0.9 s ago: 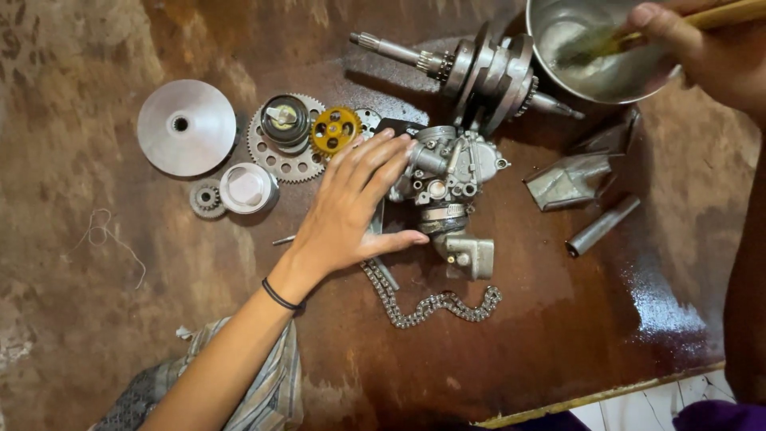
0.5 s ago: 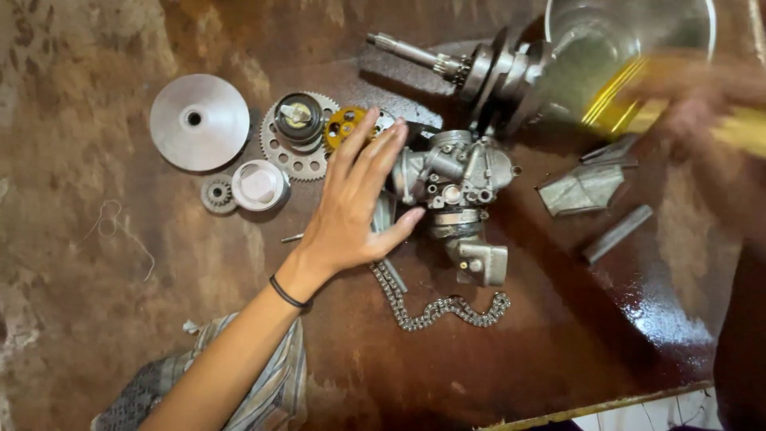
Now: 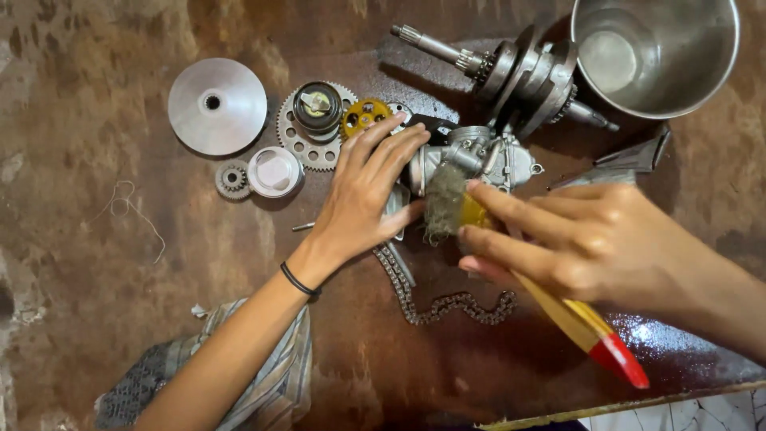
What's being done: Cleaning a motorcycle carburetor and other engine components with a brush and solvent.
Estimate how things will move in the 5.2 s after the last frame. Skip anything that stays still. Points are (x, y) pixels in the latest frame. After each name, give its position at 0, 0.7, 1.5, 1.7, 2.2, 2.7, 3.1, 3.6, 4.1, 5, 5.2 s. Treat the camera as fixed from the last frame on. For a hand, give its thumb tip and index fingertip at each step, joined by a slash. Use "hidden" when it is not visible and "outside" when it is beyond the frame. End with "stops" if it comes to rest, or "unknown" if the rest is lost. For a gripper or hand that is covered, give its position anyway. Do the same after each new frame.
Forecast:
yellow paintbrush with red tip: (533, 273) (544, 242) (570, 275) (585, 260) (613, 280) (634, 211) (629, 224) (621, 222) (630, 240) (620, 280) (624, 281)
right hand: (487, 254)/(481, 223) (498, 232)/(499, 209) (536, 259)/(533, 238) (541, 247)/(539, 227) (545, 260)/(540, 247) (574, 201)/(560, 206) (584, 205)/(562, 208) (583, 203)/(557, 213) (586, 210)/(560, 221) (599, 255)/(575, 263) (595, 261)/(567, 272)

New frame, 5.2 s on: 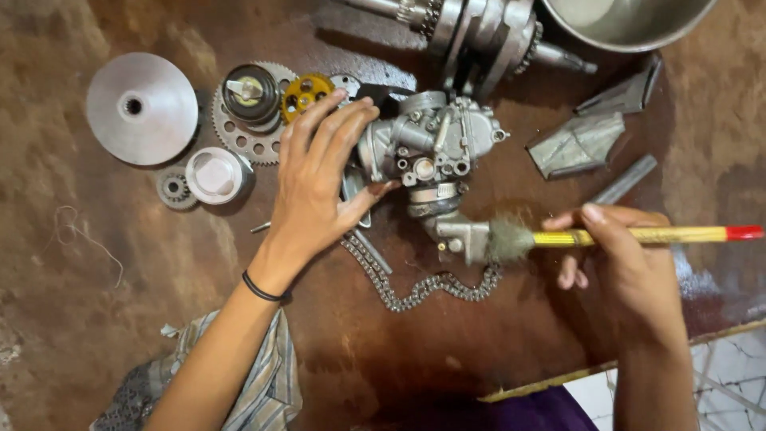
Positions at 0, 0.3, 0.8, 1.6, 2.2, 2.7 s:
yellow paintbrush with red tip: (625, 236) (620, 306) (597, 343) (614, 253) (560, 358) (523, 357)
left hand: (389, 187)/(373, 111) (387, 184)/(370, 111) (393, 185)/(368, 109) (391, 187)/(366, 108) (391, 184)/(368, 104) (392, 176)/(367, 93)
right hand: (591, 217)/(561, 232) (586, 276)/(577, 262) (555, 336)/(541, 317) (562, 294)/(546, 267) (520, 365)/(510, 322) (517, 363)/(502, 320)

